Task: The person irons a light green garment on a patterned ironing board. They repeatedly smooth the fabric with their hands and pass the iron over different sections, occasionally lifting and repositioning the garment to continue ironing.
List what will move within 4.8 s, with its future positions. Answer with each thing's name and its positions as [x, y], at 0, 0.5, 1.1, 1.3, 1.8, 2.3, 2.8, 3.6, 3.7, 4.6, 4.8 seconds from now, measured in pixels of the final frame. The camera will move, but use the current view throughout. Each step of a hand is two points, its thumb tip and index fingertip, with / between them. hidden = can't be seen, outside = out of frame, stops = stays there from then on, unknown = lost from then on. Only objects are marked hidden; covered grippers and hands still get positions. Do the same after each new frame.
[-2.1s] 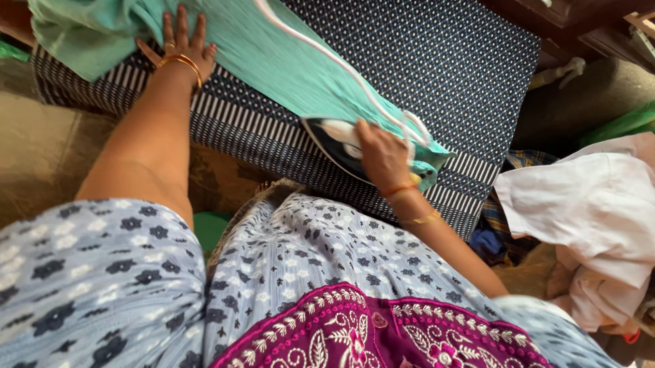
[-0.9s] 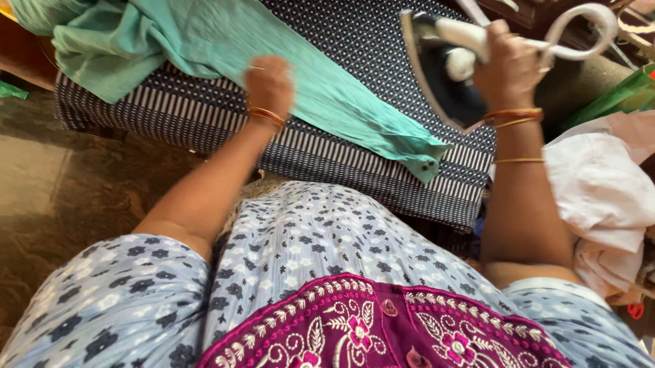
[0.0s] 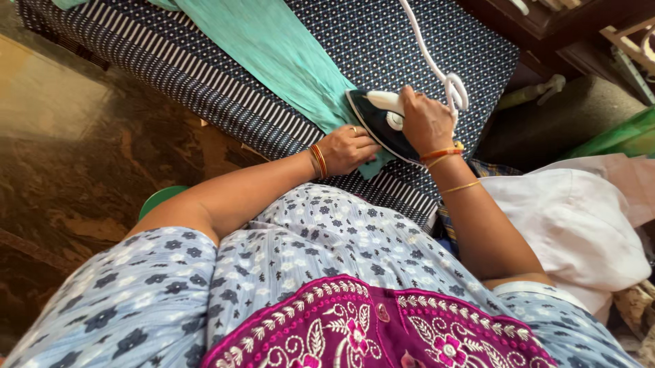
black and white corded iron: [391, 123] [374, 99] [373, 110] [378, 119] [367, 104] [368, 108] [373, 103] [309, 103] [319, 122] [275, 106] [295, 128]
light green long-sleeved garment: [251, 31] [265, 31] [269, 44] [264, 46] [258, 43] [256, 39] [261, 42] [264, 40] [258, 39] outside outside
left hand: [370, 159]/[376, 148] [360, 193]/[378, 181] [365, 197]/[378, 192] [367, 186]/[373, 180] [361, 186]/[359, 183] [354, 194]/[349, 191] [354, 199]/[373, 187] [359, 203]/[374, 187] [353, 207]/[368, 193] [244, 31]/[256, 3] [242, 38]/[253, 8]
right hand: [413, 105]/[411, 102] [393, 79]/[391, 74] [393, 94]/[392, 88] [398, 103]/[396, 97] [389, 87]/[387, 79] [386, 93]/[385, 87] [391, 87]/[392, 83] [321, 88]/[322, 81] [326, 106]/[328, 90] [286, 92]/[286, 89] [310, 121]/[306, 113]

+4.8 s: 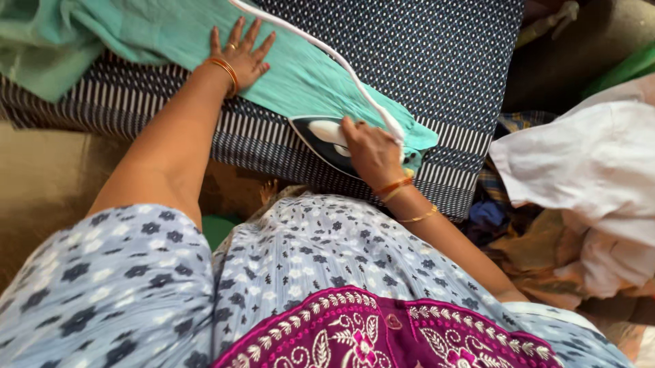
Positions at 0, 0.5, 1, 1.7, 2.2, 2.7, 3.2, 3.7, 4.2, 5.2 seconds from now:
black and white corded iron: [341, 144] [350, 147] [509, 114] [509, 111] [511, 108] [510, 108] [507, 111] [508, 113] [509, 115] [480, 123]
light green long-sleeved garment: [189, 29] [189, 29] [182, 32] [210, 39] [214, 37] [216, 39] [219, 38] [219, 35] [222, 32] [219, 29]
left hand: [268, 65]/[274, 34] [260, 67]/[273, 42] [393, 145]/[394, 147] [401, 134]/[404, 134] [397, 151]/[405, 144] [404, 148]/[408, 144] [414, 136]/[417, 135] [413, 144]/[413, 141] [414, 149]/[421, 148] [417, 203]/[430, 156]
right hand: [354, 135]/[350, 128] [360, 136]/[361, 124] [529, 107]/[553, 86] [534, 106]/[553, 88] [536, 99]/[556, 83] [537, 100]/[555, 82] [531, 103]/[548, 89] [535, 106]/[549, 93] [535, 106]/[548, 95] [507, 118]/[515, 104]

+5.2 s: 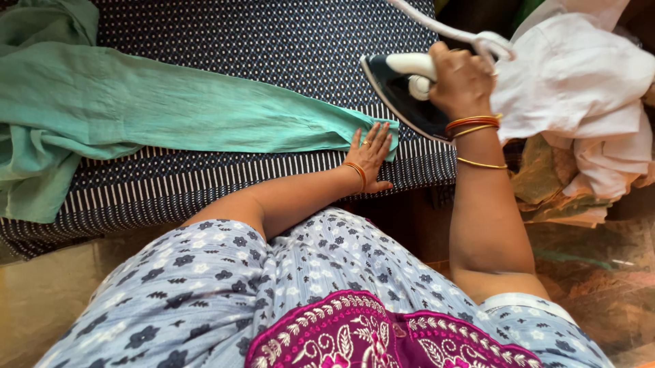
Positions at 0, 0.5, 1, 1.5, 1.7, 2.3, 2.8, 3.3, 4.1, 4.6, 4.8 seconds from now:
black and white corded iron: [418, 90] [383, 107] [332, 97] [318, 130] [350, 132] [353, 128] [371, 136] [368, 136] [392, 159] [384, 161] [360, 150]
light green long-sleeved garment: [135, 99] [120, 104] [116, 103] [109, 101] [110, 98] [119, 107] [129, 114] [79, 126] stops
left hand: [392, 184]/[388, 135] [391, 213]/[393, 170] [385, 211]/[398, 177] [395, 198]/[397, 181] [399, 191]/[406, 170] [400, 187]/[405, 166] [397, 190]/[405, 168] [262, 106]/[238, 78] [176, 79]/[152, 47] [176, 77]/[149, 43] [173, 73]/[146, 43]
right hand: [440, 77]/[440, 62] [395, 90]/[398, 87] [338, 83]/[338, 76] [323, 108]/[321, 106] [361, 110]/[357, 108] [362, 105]/[358, 102] [384, 115]/[378, 112] [381, 121]/[379, 117] [402, 148]/[393, 142] [397, 155]/[388, 148] [382, 148]/[371, 140]

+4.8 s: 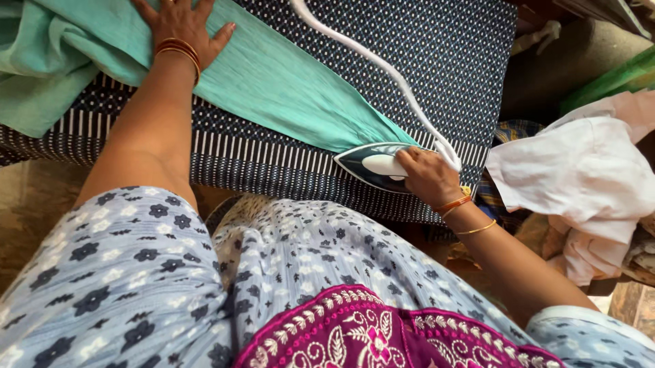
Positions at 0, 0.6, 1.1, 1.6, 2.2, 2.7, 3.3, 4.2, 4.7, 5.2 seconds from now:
black and white corded iron: [390, 169] [404, 174] [451, 157] [448, 159] [441, 161] [438, 167] [431, 182] [433, 183] [417, 90] [313, 104]
right hand: [412, 174]/[405, 162] [424, 182]/[419, 168] [456, 152]/[475, 151] [460, 147]/[479, 147] [453, 151]/[469, 152] [449, 158]/[469, 156] [441, 172]/[471, 167] [440, 169]/[461, 169] [420, 67]/[424, 68] [321, 85]/[311, 72]

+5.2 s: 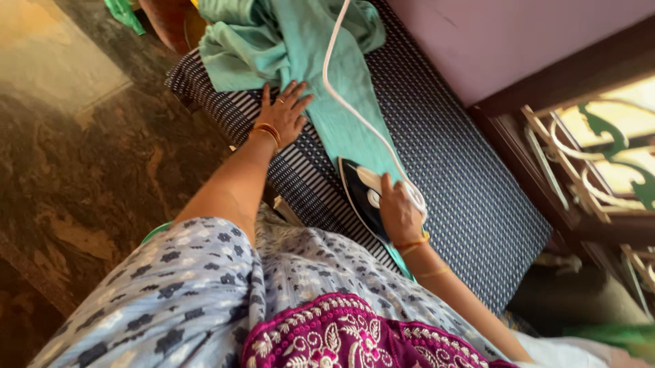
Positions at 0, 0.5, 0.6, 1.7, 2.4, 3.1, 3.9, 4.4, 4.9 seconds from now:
black and white corded iron: [374, 198] [354, 153] [351, 141] [372, 112] [380, 162] [378, 139] [368, 110] [374, 191] [353, 118]
left hand: [302, 116]/[309, 94] [300, 114]/[305, 85] [299, 113]/[303, 82] [295, 116]/[300, 88] stops
right hand: [388, 190]/[387, 176] [371, 144]/[372, 136] [367, 131]/[367, 123] [386, 99]/[389, 95] [394, 156]/[398, 151] [392, 130]/[395, 123] [380, 95]/[383, 89] [390, 184]/[392, 174] [365, 107]/[368, 101]

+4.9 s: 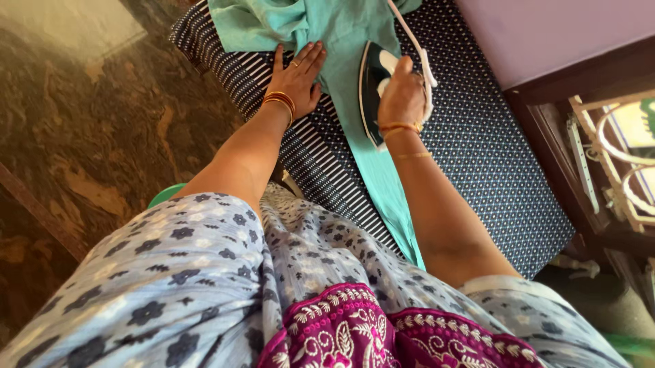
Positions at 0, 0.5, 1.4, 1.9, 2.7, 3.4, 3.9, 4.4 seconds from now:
black and white corded iron: [384, 90] [391, 168] [392, 169] [406, 95] [429, 133] [443, 184] [429, 282] [415, 251]
left hand: [315, 83]/[322, 49] [320, 80]/[324, 44] [322, 81]/[328, 46] [319, 84]/[325, 50] [380, 103]/[379, 71] [378, 98]/[383, 69] unknown
right hand: [399, 79]/[404, 72] [408, 162]/[411, 154] [409, 164]/[413, 154] [424, 82]/[427, 77] [452, 128]/[452, 119] [464, 176]/[465, 165] [448, 282]/[447, 264] [436, 252]/[436, 233]

